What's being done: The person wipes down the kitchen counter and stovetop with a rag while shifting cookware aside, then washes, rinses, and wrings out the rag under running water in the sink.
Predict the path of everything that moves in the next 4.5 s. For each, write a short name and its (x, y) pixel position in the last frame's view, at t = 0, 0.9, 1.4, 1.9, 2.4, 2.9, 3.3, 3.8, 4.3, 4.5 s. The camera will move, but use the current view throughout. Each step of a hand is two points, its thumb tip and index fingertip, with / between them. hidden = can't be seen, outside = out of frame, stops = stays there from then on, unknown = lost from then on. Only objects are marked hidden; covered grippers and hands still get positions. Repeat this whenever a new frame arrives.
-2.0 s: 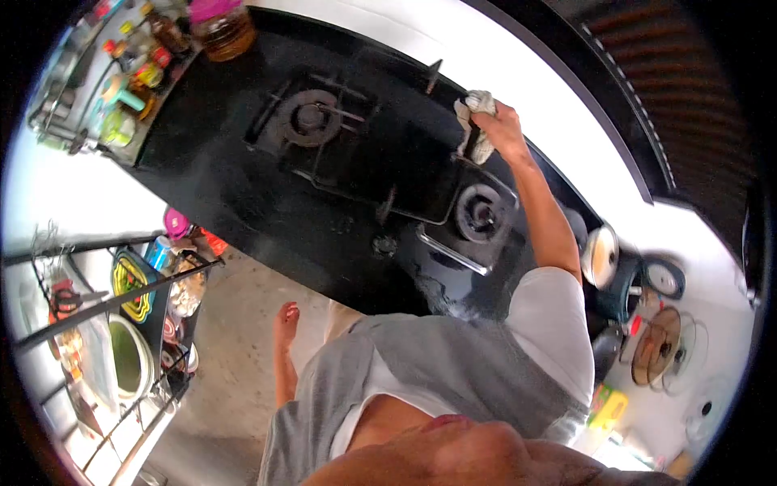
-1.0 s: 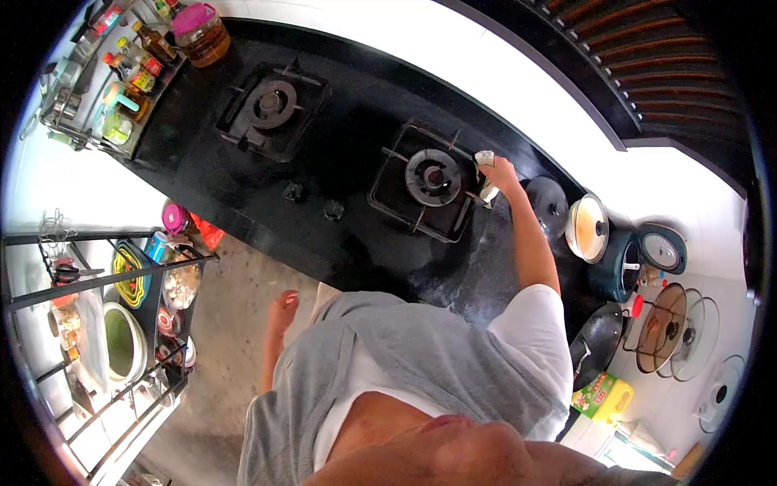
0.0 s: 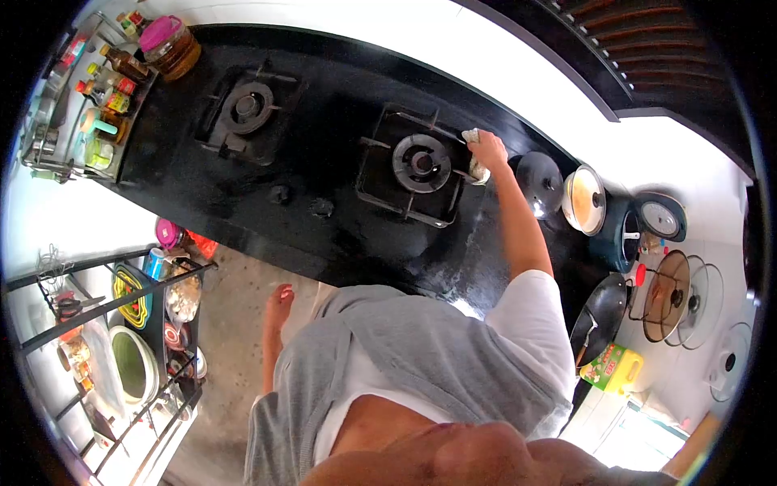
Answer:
light-colored rag: (476, 156) (476, 157) (417, 67) (238, 51) (270, 51) (428, 96) (493, 134) (487, 142) (471, 257) (536, 198)
left hand: (291, 294)/(290, 286) (297, 292)/(296, 285) (291, 297)/(290, 293) (289, 320)/(288, 317) (278, 298)/(278, 296) (265, 294)/(266, 289) (284, 313)/(284, 306) (290, 331)/(288, 323) (296, 291)/(298, 284) (294, 291)/(295, 284)
right hand: (470, 144)/(476, 138) (473, 149)/(478, 143) (413, 60)/(410, 54) (228, 51)/(229, 46) (253, 48)/(259, 43) (420, 88)/(419, 88) (483, 117)/(483, 119) (501, 131)/(499, 132) (481, 229)/(481, 232) (547, 182)/(542, 178)

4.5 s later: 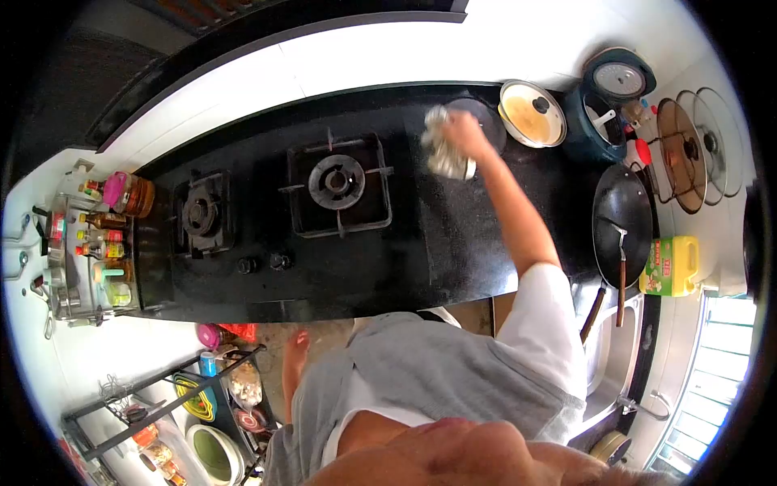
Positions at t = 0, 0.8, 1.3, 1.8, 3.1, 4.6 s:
light-colored rag: (444, 146) (482, 119) (462, 101) (464, 194) (447, 229) (336, 259)
small black pot lid: (481, 124) (481, 124) (481, 124) (481, 124) (466, 130) (471, 129)
left hand: (305, 338)/(305, 332) (325, 358)/(324, 353) (356, 391)/(354, 384) (342, 364)/(340, 357) (360, 360)/(358, 352) (324, 419)/(324, 413)
right hand: (436, 124)/(435, 124) (463, 99)/(467, 99) (433, 110)/(433, 108) (463, 176)/(457, 171) (463, 140)/(472, 118) (314, 284)/(321, 257)

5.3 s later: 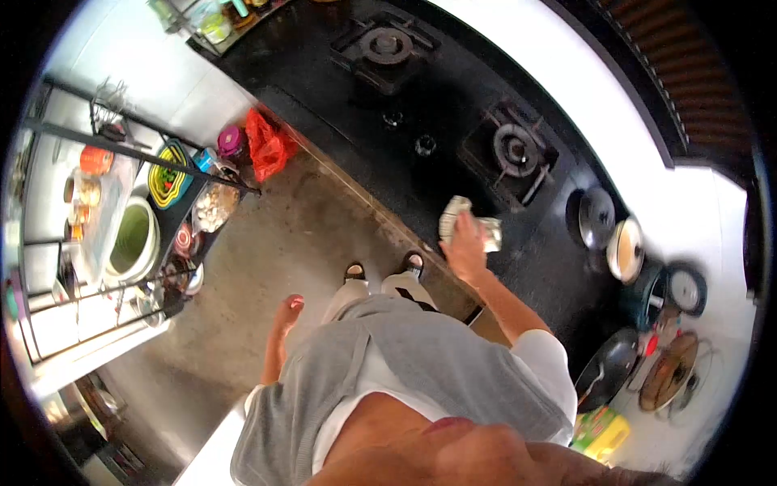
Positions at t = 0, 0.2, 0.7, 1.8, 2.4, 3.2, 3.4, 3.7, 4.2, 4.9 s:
light-colored rag: (465, 226) (407, 168) (311, 77) (433, 204) (568, 345) (488, 448) (458, 471) stops
black wok with spatula: (606, 369) (606, 369) (606, 369) (606, 369) (606, 369) (606, 369) (606, 369) (604, 373) (582, 382) (572, 203)
left hand: (302, 305)/(303, 299) (324, 298)/(323, 292) (274, 250)/(276, 245) (279, 228)/(284, 224) (358, 253)/(354, 257) (500, 340)/(498, 337) (543, 392)/(538, 385) (553, 411)/(552, 406) (525, 415)/(529, 407) (491, 316)/(495, 299)
right hand: (443, 242)/(458, 219) (386, 194)/(393, 167) (289, 95)/(297, 79) (411, 230)/(417, 213) (563, 336)/(570, 338) (496, 440)/(500, 449) (462, 467)/(464, 474) (461, 470)/(462, 476) (460, 469)/(461, 473) (462, 467)/(458, 471)

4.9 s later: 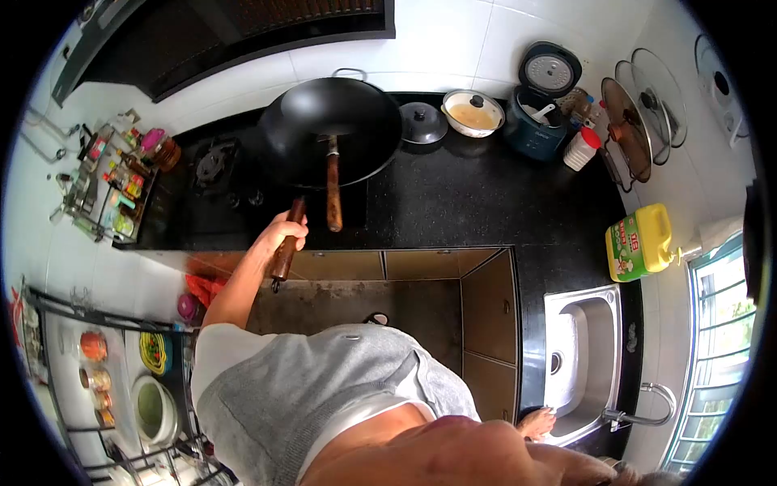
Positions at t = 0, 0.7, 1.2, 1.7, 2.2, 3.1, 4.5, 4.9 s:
light-colored rag: (548, 413) (537, 421) (538, 482) (589, 453) (579, 406) (596, 272) (596, 393) (642, 326)
black wok with spatula: (330, 131) (302, 127) (296, 103) stops
steel wool scrubber: (633, 337) (633, 337) (633, 337) (633, 337) (633, 337) (633, 337) (631, 345) (612, 294)
left hand: (303, 231)/(303, 221) (284, 203)/(289, 198) (303, 201)/(299, 193) (354, 205)/(344, 193) (558, 312)/(557, 307) (497, 289)/(497, 286) (631, 336)/(637, 337) (611, 293)/(619, 287)
right hand: (547, 408)/(550, 415) (536, 401)/(544, 414) (537, 471)/(541, 479) (590, 440)/(593, 445) (592, 409)/(587, 402) (585, 257)/(593, 251) (612, 409)/(612, 395) (638, 328)/(644, 320)

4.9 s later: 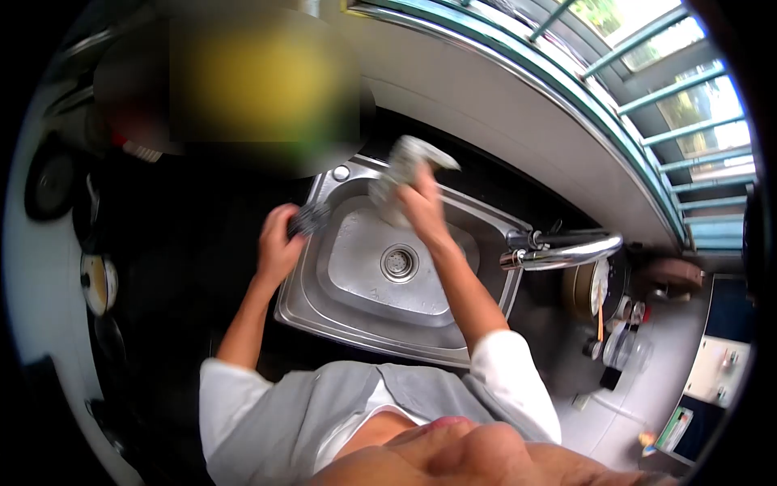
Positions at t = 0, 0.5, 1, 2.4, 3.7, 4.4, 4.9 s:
light-colored rag: (408, 174) (484, 196) (506, 210) (418, 284) (271, 256) (232, 186) (205, 106)
steel wool scrubber: (310, 219) (317, 248) (417, 162) (439, 168) stops
yellow dish soap jug: (261, 91) (261, 91) (261, 91) (324, 315) (144, 314) (126, 266) (126, 251)
left hand: (301, 233)/(298, 211) (312, 261)/(307, 243) (405, 172)/(407, 153) (261, 390)/(266, 387) (102, 335)/(99, 321) (94, 277)/(92, 262) (108, 262)/(97, 256)
right hand: (402, 191)/(403, 157) (467, 188)/(485, 172) (501, 194)/(512, 200) (444, 292)/(404, 264) (248, 286)/(242, 257) (214, 211)/(209, 192) (177, 117)/(183, 102)

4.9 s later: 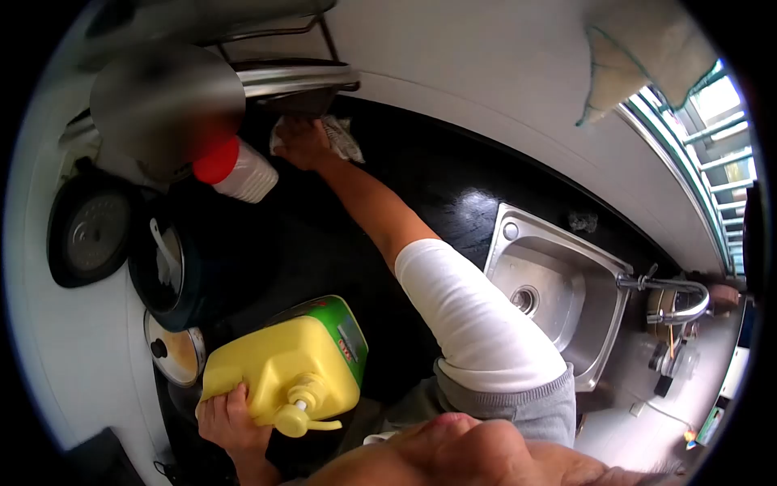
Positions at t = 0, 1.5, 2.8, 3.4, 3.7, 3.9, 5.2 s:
light-colored rag: (321, 137) (619, 355) (649, 355) (646, 326) (658, 298) (645, 304) (625, 372)
yellow dish soap jug: (288, 369) (518, 214) (513, 197) stops
rice pot with chopsticks: (667, 307) (667, 307) (644, 340) (630, 360) (629, 359) (630, 358) (597, 383)
left hand: (263, 392)/(240, 387) (582, 319)/(619, 300) (639, 357)/(637, 346) (624, 377)/(622, 360) (623, 377)/(619, 361) (623, 377)/(619, 363) (582, 413)/(581, 396)
right hand: (281, 150)/(284, 130) (639, 344)/(637, 339) (655, 347)/(662, 343) (651, 316)/(653, 308) (663, 288)/(666, 280) (648, 307)/(648, 299) (625, 371)/(625, 364)

